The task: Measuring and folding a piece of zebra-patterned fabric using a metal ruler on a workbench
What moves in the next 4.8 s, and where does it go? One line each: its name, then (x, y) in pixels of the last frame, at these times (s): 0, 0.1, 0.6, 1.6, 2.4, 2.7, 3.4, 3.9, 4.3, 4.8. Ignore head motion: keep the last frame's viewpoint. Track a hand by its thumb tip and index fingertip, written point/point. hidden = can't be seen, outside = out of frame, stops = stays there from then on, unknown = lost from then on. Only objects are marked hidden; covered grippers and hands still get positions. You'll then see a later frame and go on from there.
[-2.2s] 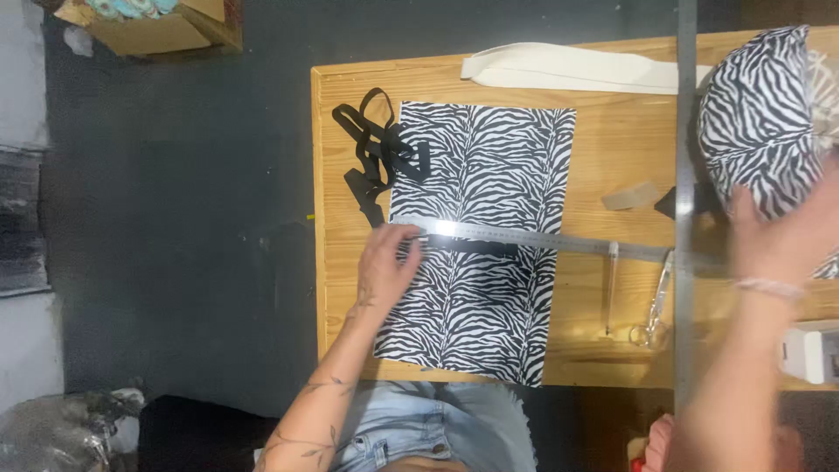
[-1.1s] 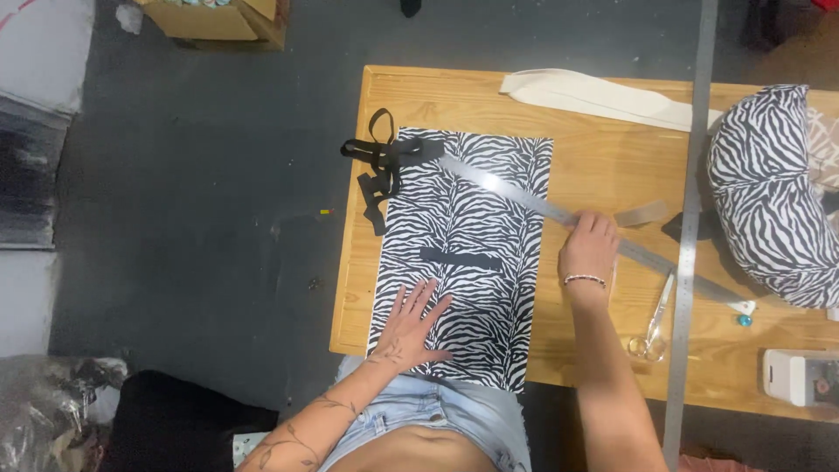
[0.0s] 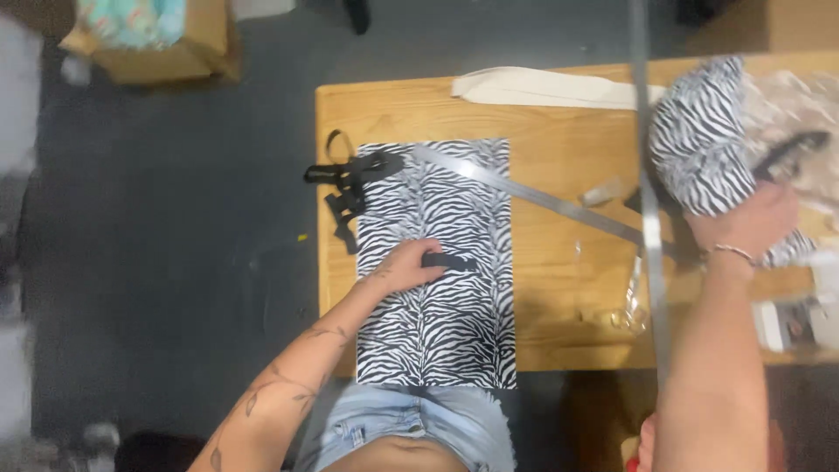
zebra-print fabric panel: (435, 260) (435, 260) (435, 260) (412, 247) (410, 266) (409, 266) (403, 262) (400, 243) (410, 238) (424, 262)
zebra-print neck pillow: (704, 151) (727, 150) (466, 360) (349, 354) (357, 342) (356, 343) (354, 313) (338, 286) (330, 262) (340, 224)
short black elastic strip: (446, 262) (447, 262) (444, 252) (408, 249) (408, 249) (415, 253) (366, 288) (405, 288) stops
left hand: (441, 271)/(436, 262) (446, 269)/(440, 263) (438, 253)/(438, 246) (384, 383)/(396, 348) (374, 384)/(379, 375) (421, 255)/(428, 233) (389, 299)/(379, 286) (366, 302)/(369, 276) (376, 354)/(377, 330) (376, 346)/(384, 319)
right hand: (687, 207)/(745, 199) (693, 208)/(758, 201) (522, 406)/(512, 350) (407, 361)/(456, 341) (388, 357)/(420, 316) (390, 355)/(422, 316) (407, 336)/(438, 303) (379, 317)/(431, 285) (376, 312)/(409, 280) (386, 260)/(419, 231)

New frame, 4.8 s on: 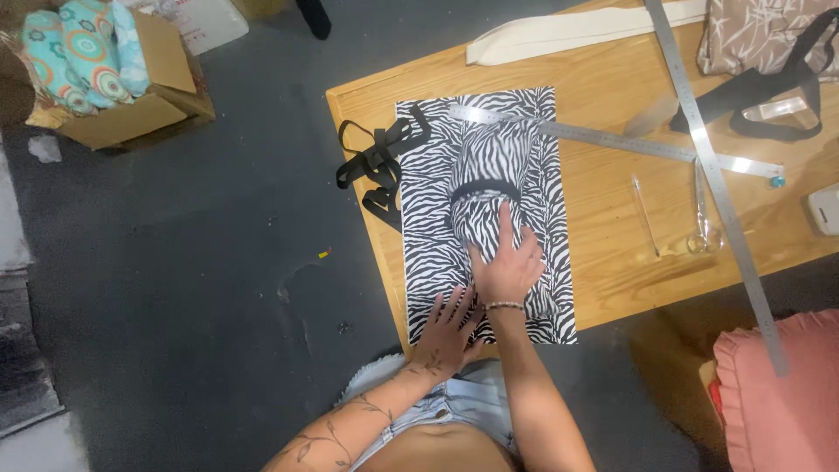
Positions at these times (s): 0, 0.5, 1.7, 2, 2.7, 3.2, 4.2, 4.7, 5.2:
zebra-print fabric panel: (485, 216) (485, 216) (485, 216) (485, 216) (485, 216) (514, 250) (613, 168) outside (658, 210)
zebra-print neck pillow: (490, 201) (494, 211) (529, 231) (533, 247) (543, 260) (533, 259) (684, 266) outside (720, 346)
short black elastic strip: (485, 186) (485, 186) (485, 186) (485, 186) (485, 186) (538, 264) (687, 347) (688, 368) (689, 385)
left hand: (487, 333)/(487, 304) (472, 294)/(469, 283) (474, 228)/(477, 204) (475, 234)/(480, 214) (476, 230)/(481, 210) (463, 201)/(424, 203) (530, 229)/(517, 217) unknown
right hand: (471, 244)/(504, 205) (474, 275)/(511, 220) (524, 301)/(559, 236) (543, 315)/(566, 246) (552, 327)/(578, 245) (565, 176)/(550, 157) (722, 82)/(743, 91) outside (827, 23)/outside

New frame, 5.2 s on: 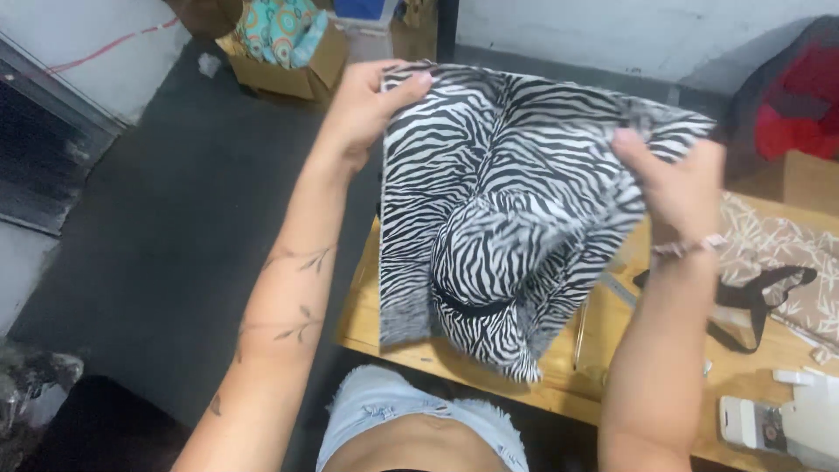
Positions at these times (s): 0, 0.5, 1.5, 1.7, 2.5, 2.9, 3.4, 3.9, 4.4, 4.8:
zebra-print fabric panel: (505, 203) (467, 268) stops
zebra-print neck pillow: (490, 278) (485, 273) (487, 282) (491, 291) (580, 271) (737, 278) (676, 297) stops
short black elastic strip: (469, 308) (472, 264) (477, 254) (477, 262) (473, 270) (482, 269) (467, 279) stops
left hand: (433, 91)/(433, 90) (453, 245)/(455, 233) (449, 243)/(445, 249) (450, 245)/(446, 250) (464, 264)/(462, 255) (475, 264)/(482, 253) (457, 298)/(470, 292) (436, 306)/(445, 291) (445, 299)/(445, 271) (450, 295)/(455, 268)
right hand: (607, 141)/(629, 145) (501, 253)/(527, 243) (483, 309)/(506, 274) (497, 321)/(512, 290) (562, 289)/(612, 255) (694, 288)/(770, 278) (608, 284)/(630, 275) (492, 297)/(494, 282) (494, 302)/(498, 292) (485, 296)/(489, 295)

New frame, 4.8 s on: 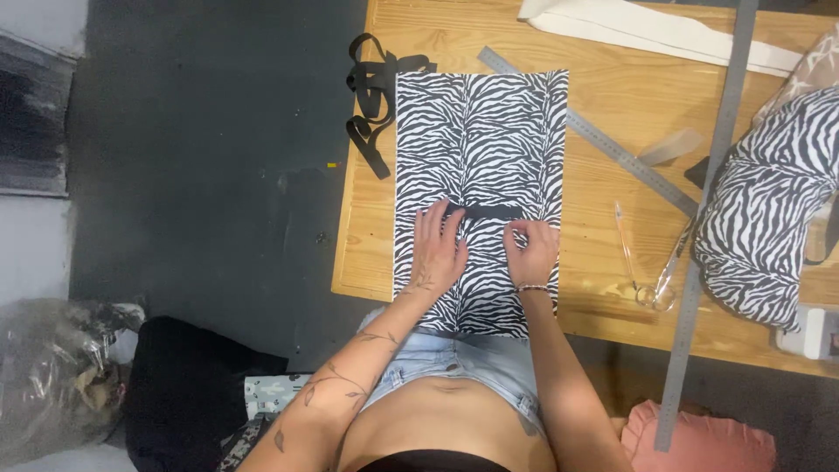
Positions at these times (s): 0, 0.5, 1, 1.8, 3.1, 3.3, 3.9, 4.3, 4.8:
left hand: (463, 242)/(464, 212) (492, 252)/(507, 221) (494, 253)/(507, 221) (467, 269)/(482, 247) (458, 245)/(436, 209) (457, 249)/(438, 213) (443, 252)/(445, 236) (447, 257)/(445, 221) (453, 266)/(448, 215)
right hand: (505, 228)/(510, 228) (508, 223)/(512, 225) (509, 227)/(513, 226) (508, 239)/(510, 226) (500, 237)/(518, 210) (504, 241)/(519, 215) (497, 248)/(495, 236) (543, 238)/(546, 233) (576, 216)/(576, 209)

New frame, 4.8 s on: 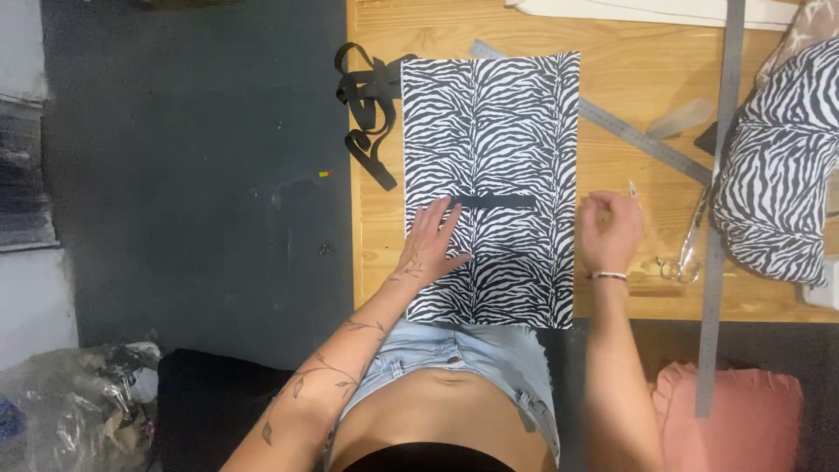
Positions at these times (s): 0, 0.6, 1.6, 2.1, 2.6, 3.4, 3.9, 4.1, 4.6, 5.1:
shorter metal ruler: (623, 131) (619, 105) (600, 100) (573, 186) stops
clear pen: (634, 193) (634, 193) (634, 193) (634, 193) (634, 193) (634, 193) (638, 232) (644, 177) (635, 178) (635, 178)
metal scissors: (688, 243) (688, 243) (688, 243) (688, 243) (688, 243) (669, 253) (660, 235) stops
left hand: (467, 258)/(461, 206) (463, 264)/(463, 212) (463, 262)/(462, 211) (462, 262)/(459, 211) (465, 261)/(459, 212) (467, 256)/(456, 212) (470, 259)/(446, 197) (471, 260)/(444, 198) stops
right hand: (594, 204)/(593, 196) (587, 107)/(591, 79) (570, 106)/(571, 86) (533, 191)/(531, 177) (557, 186)/(562, 170) (643, 247)/(646, 235) (657, 256)/(652, 255) (664, 196)/(663, 189) (525, 228)/(535, 207) (525, 232)/(534, 208)

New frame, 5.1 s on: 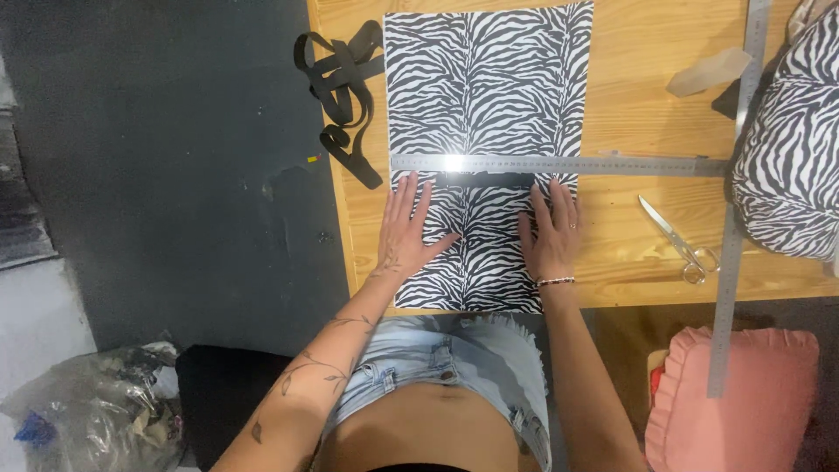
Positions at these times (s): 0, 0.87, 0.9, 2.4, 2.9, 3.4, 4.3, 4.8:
left hand: (459, 237)/(430, 183) (453, 226)/(428, 178) (453, 226)/(428, 178) (451, 226)/(430, 178) (451, 226)/(430, 179) (448, 224)/(427, 179) (430, 208)/(435, 180) (428, 204)/(435, 181)
right hand: (521, 212)/(532, 187) (535, 205)/(559, 169) (535, 205)/(561, 168) (546, 206)/(594, 169) (548, 207)/(593, 170) (531, 202)/(545, 185) (440, 188)/(443, 195) (443, 197)/(446, 202)

